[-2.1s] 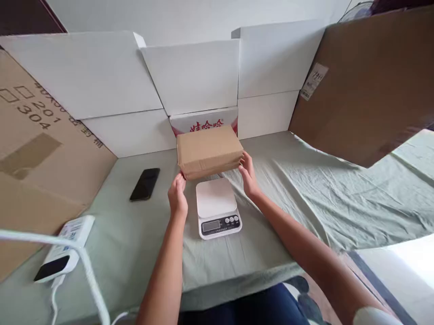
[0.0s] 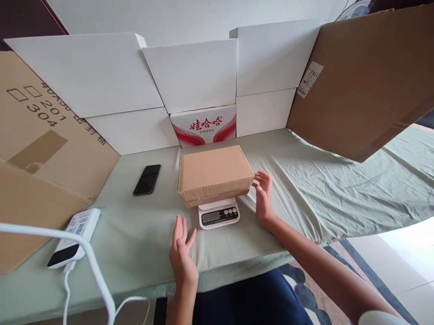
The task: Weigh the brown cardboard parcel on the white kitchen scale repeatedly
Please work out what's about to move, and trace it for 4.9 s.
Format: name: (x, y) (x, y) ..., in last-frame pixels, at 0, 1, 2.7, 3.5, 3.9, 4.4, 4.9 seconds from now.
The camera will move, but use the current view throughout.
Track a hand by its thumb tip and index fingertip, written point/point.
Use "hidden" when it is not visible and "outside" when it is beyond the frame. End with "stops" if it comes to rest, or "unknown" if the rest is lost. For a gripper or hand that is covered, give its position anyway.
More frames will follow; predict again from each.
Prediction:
brown cardboard parcel: (215, 174) (215, 174) (211, 153) (212, 148) (214, 170) (215, 174) (214, 175)
left hand: (175, 235)/(177, 216) (182, 226)/(182, 207) (179, 169)/(188, 160) (180, 172)/(189, 163) (173, 207)/(184, 189) (174, 216)/(184, 196) (174, 215)/(184, 195)
right hand: (257, 185)/(258, 174) (253, 186)/(251, 173) (232, 158)/(235, 149) (238, 157)/(242, 142) (246, 187)/(250, 166) stops

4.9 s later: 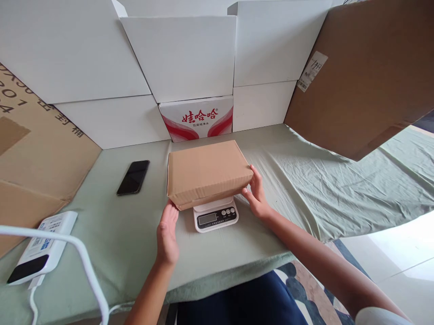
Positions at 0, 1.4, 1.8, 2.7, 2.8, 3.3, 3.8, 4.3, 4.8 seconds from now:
brown cardboard parcel: (209, 173) (208, 174) (208, 174) (202, 146) (202, 148) (203, 150) (202, 151) (207, 157) (208, 174)
left hand: (162, 220)/(174, 196) (135, 223)/(153, 195) (132, 223)/(153, 195) (168, 162)/(177, 157) (169, 163)/(178, 159) (128, 169)/(144, 159) (162, 165)/(173, 159) (165, 194)/(175, 178) (160, 220)/(171, 197)
right hand: (243, 190)/(248, 166) (267, 175)/(271, 157) (262, 176)/(263, 159) (228, 152)/(229, 138) (228, 152)/(228, 140) (251, 146)/(253, 138) (226, 158)/(225, 143) (239, 181)/(245, 155) (241, 194)/(246, 168)

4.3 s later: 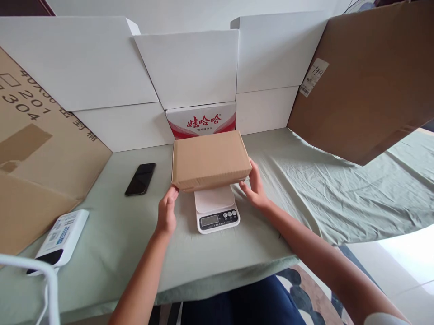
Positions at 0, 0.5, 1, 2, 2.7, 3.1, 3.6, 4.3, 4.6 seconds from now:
brown cardboard parcel: (210, 161) (211, 177) (212, 178) (212, 177) (206, 154) (206, 154) (206, 155) (217, 174) (214, 176)
left hand: (170, 196)/(179, 181) (164, 220)/(175, 199) (164, 220)/(175, 197) (164, 220)/(176, 199) (175, 169)/(182, 164) (153, 170)/(163, 162) (174, 168)/(180, 163) (176, 216)/(183, 195) (175, 215)/(181, 195)
right hand: (240, 184)/(246, 159) (242, 197)/(247, 172) (242, 195)/(247, 173) (245, 195)/(249, 170) (228, 162)/(231, 146) (257, 152)/(266, 140) unknown

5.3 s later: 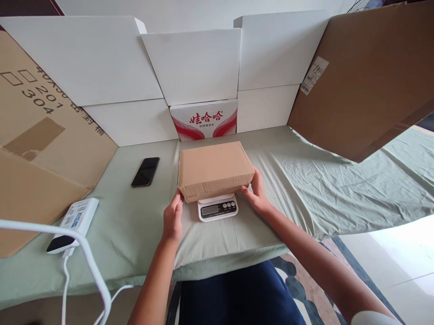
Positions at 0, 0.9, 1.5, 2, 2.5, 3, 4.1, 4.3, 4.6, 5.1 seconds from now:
brown cardboard parcel: (215, 170) (211, 154) (209, 150) (209, 149) (209, 149) (210, 143) (213, 170) (214, 170) (211, 169) (205, 148)
left hand: (178, 203)/(182, 187) (166, 183)/(174, 169) (179, 160)/(185, 158) (148, 164)/(156, 156) (167, 162)/(174, 157) (185, 167)/(185, 160) (179, 201)/(180, 190) (177, 201)/(177, 187) (178, 200)/(179, 188) (179, 164)/(181, 160)
right hand: (242, 187)/(245, 166) (244, 169)/(248, 146) (230, 153)/(233, 141) (250, 150)/(255, 138) (240, 153)/(242, 142) (231, 159)/(238, 140) (243, 188)/(247, 164) (245, 186)/(251, 162) (244, 185)/(248, 162) (227, 152)/(231, 138)

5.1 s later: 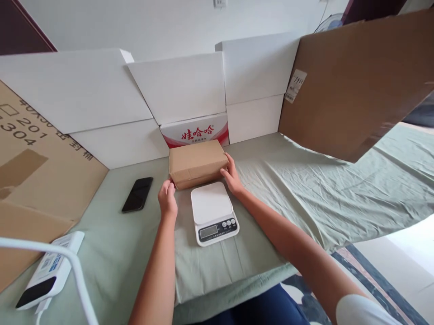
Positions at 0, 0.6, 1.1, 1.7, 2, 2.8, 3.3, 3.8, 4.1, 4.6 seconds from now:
brown cardboard parcel: (198, 163) (199, 165) (200, 162) (207, 186) (206, 189) (205, 188) (205, 188) (197, 155) (200, 162) (200, 164)
left hand: (172, 183)/(174, 179) (159, 184)/(164, 180) (175, 183)/(178, 179) (175, 231)/(176, 214) (177, 231)/(178, 214) (178, 229)/(176, 210) (171, 232)/(161, 211) (178, 196)/(170, 179) (186, 189)/(179, 174) (160, 189)/(145, 179)
right hand: (220, 167)/(224, 151) (241, 161)/(243, 152) (226, 169)/(223, 155) (239, 204)/(245, 176) (238, 203)/(242, 176) (236, 201)/(240, 176) (243, 197)/(248, 170) (232, 174)/(235, 148) (224, 163)/(224, 151) (249, 156)/(255, 146)

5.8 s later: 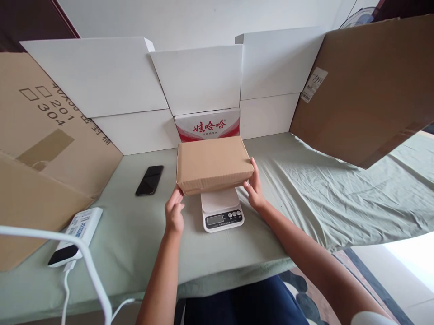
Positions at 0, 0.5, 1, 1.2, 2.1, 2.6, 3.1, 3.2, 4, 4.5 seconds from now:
brown cardboard parcel: (214, 164) (217, 179) (217, 179) (217, 179) (218, 177) (214, 156) (215, 157) (215, 157) (215, 157) (218, 175)
left hand: (183, 203)/(182, 182) (185, 222)/(185, 200) (181, 221)/(177, 197) (180, 220)/(176, 196) (186, 216)/(184, 195) (196, 180)/(194, 167) (176, 181)/(165, 166) (176, 181)/(165, 166) (194, 181)/(193, 166) (189, 219)/(186, 196)
right hand: (244, 182)/(251, 158) (250, 194)/(251, 171) (257, 189)/(259, 167) (262, 185)/(263, 164) (255, 185)/(253, 165) (239, 159)/(239, 147) (258, 154)/(261, 146) (259, 154)/(260, 147) (237, 163)/(237, 149) (249, 194)/(253, 169)

